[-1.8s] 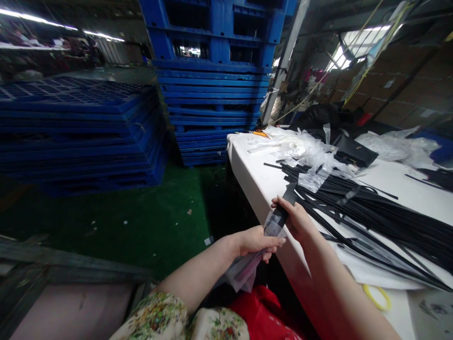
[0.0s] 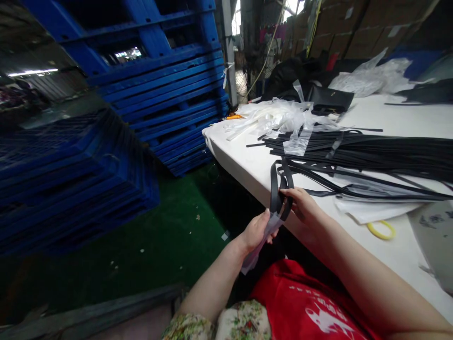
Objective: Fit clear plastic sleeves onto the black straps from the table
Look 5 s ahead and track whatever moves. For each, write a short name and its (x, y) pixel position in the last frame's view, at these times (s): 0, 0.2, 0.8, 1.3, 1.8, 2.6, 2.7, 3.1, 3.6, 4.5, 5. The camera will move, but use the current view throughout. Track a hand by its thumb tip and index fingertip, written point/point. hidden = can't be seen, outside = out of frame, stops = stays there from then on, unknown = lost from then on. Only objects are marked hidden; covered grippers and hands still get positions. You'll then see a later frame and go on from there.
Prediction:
bunch of black straps: (285, 198) (286, 195) (290, 196) (289, 196) (277, 188) (286, 189) (285, 191) (294, 185) (300, 190) (316, 165) (376, 44)
bunch of clear plastic sleeves: (258, 250) (255, 257) (255, 259) (253, 254) (248, 246) (250, 246) (251, 246) (259, 244) (274, 241) (274, 239) (275, 208)
left hand: (268, 208)/(281, 225) (282, 216)/(288, 231) (290, 225)/(287, 232) (285, 216)/(283, 226) (277, 200)/(277, 214) (277, 205)/(281, 219) (279, 202)/(282, 217) (283, 202)/(286, 218) (290, 204)/(293, 218) (300, 184)/(300, 201) (346, 90)/(322, 138)
right hand: (280, 192)/(280, 195) (282, 192)/(274, 189) (291, 165)/(288, 176) (288, 164)/(281, 174) (271, 159)/(268, 169) (291, 145)/(292, 152) (285, 150)/(284, 158) (300, 138)/(303, 143) (306, 139)/(304, 150) (337, 85)/(327, 104) unknown

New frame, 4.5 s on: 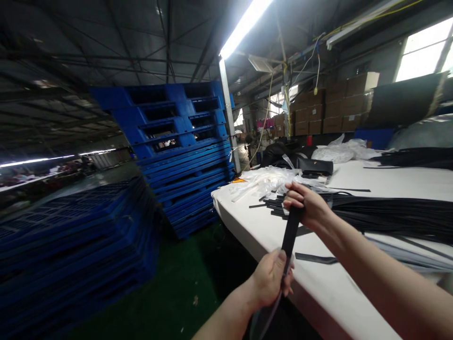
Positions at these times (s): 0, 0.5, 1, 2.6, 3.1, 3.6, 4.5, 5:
bunch of black straps: (291, 231) (286, 179) (279, 182) (278, 262) outside hidden hidden hidden
bunch of clear plastic sleeves: (269, 312) (260, 264) (261, 253) (311, 288) outside hidden hidden hidden
left hand: (282, 248)/(291, 266) (276, 197)/(284, 214) (277, 173)/(286, 192) (175, 193)/(189, 191) unknown
right hand: (287, 181)/(287, 189) (274, 113)/(280, 123) (270, 105)/(270, 127) unknown

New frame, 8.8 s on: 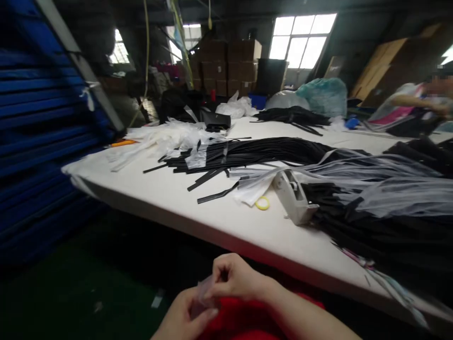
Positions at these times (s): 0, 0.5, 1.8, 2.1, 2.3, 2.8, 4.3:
clear plastic sleeve: (204, 294) (203, 284) (222, 272) (241, 222) (173, 279) outside outside
clear plastic sleeve: hidden hidden (243, 185) (185, 235) (162, 234) outside outside
left hand: (216, 316)/(215, 314) (215, 283)/(222, 299) (224, 270)/(234, 278) (227, 220)/(233, 216) (149, 233)/(146, 225) outside outside
right hand: (201, 307)/(214, 292) (259, 208)/(261, 208) (216, 205)/(218, 209) (107, 304)/(103, 311) (156, 232)/(162, 232) (129, 297)/(138, 290) (161, 276)/(158, 275)

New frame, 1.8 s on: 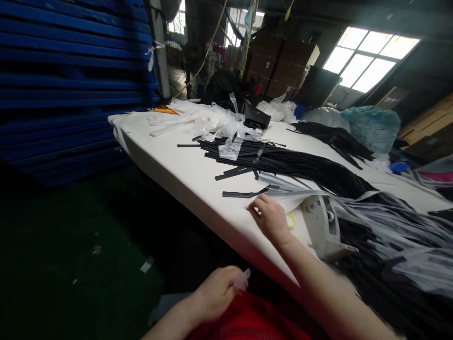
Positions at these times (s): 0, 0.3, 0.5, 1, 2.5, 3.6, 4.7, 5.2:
clear plastic sleeve: (241, 280) (272, 236) (187, 264) (83, 304) outside outside (188, 234) (176, 234)
clear plastic sleeve: (287, 198) (223, 231) (199, 220) outside (147, 313) (166, 294) (186, 247) (176, 264)
left hand: (246, 280)/(252, 292) (258, 228)/(264, 226) (177, 209)/(175, 200) outside outside outside (198, 248)/(197, 263) (172, 228)/(186, 264)
right hand: (250, 208)/(251, 212) (160, 285)/(155, 291) (222, 228)/(223, 228) (153, 269)/(159, 263) (179, 257)/(177, 255) (175, 270)/(181, 271) (196, 247)/(191, 244) (200, 240)/(195, 246)

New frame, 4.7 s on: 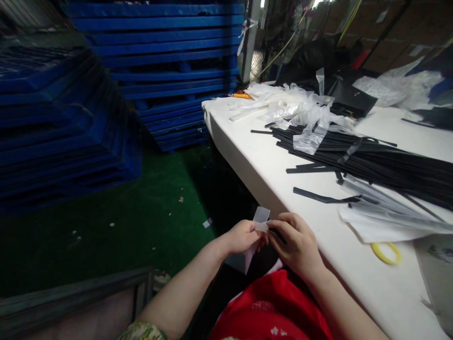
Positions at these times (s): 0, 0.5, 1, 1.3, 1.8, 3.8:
clear plastic sleeve: (260, 216) (258, 214) (251, 196) (271, 217) (268, 223) (207, 302)
clear plastic sleeve: (260, 228) (257, 240) (274, 210) (275, 234) (263, 237) hidden
left hand: (269, 233)/(266, 245) (258, 207)/(262, 242) (271, 222)/(263, 225) (282, 257)/(276, 249) (277, 239)/(274, 253) (208, 302)/(216, 293)
right hand: (271, 231)/(267, 227) (282, 229)/(274, 231) (294, 222)/(293, 209) (273, 236)/(275, 241) (346, 221)/(342, 218) (250, 253)/(247, 249)

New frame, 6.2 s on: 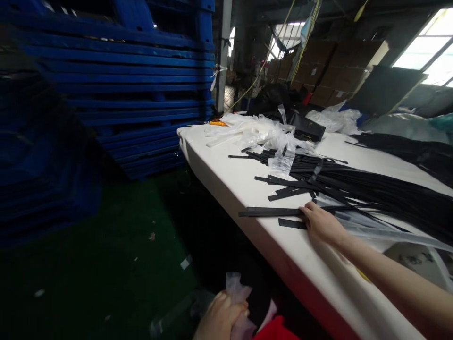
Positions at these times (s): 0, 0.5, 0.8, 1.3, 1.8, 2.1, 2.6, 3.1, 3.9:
clear plastic sleeve: hidden (239, 290) (253, 293) (290, 331) (288, 333) outside outside (310, 307) (296, 291)
clear plastic sleeve: hidden (249, 302) (264, 306) outside outside outside outside (301, 335) (284, 336)
black strap: (301, 212) (288, 224) (300, 230) (330, 262) (349, 282) (352, 286) (351, 293) (339, 293) (316, 273)
right hand: (307, 218)/(299, 213) (289, 226)/(286, 225) (300, 232)/(296, 227) (333, 263)/(339, 251) (355, 285)/(361, 273) (353, 297)/(354, 289) (348, 303)/(348, 293) (341, 304)/(334, 300) (293, 227)/(296, 249)

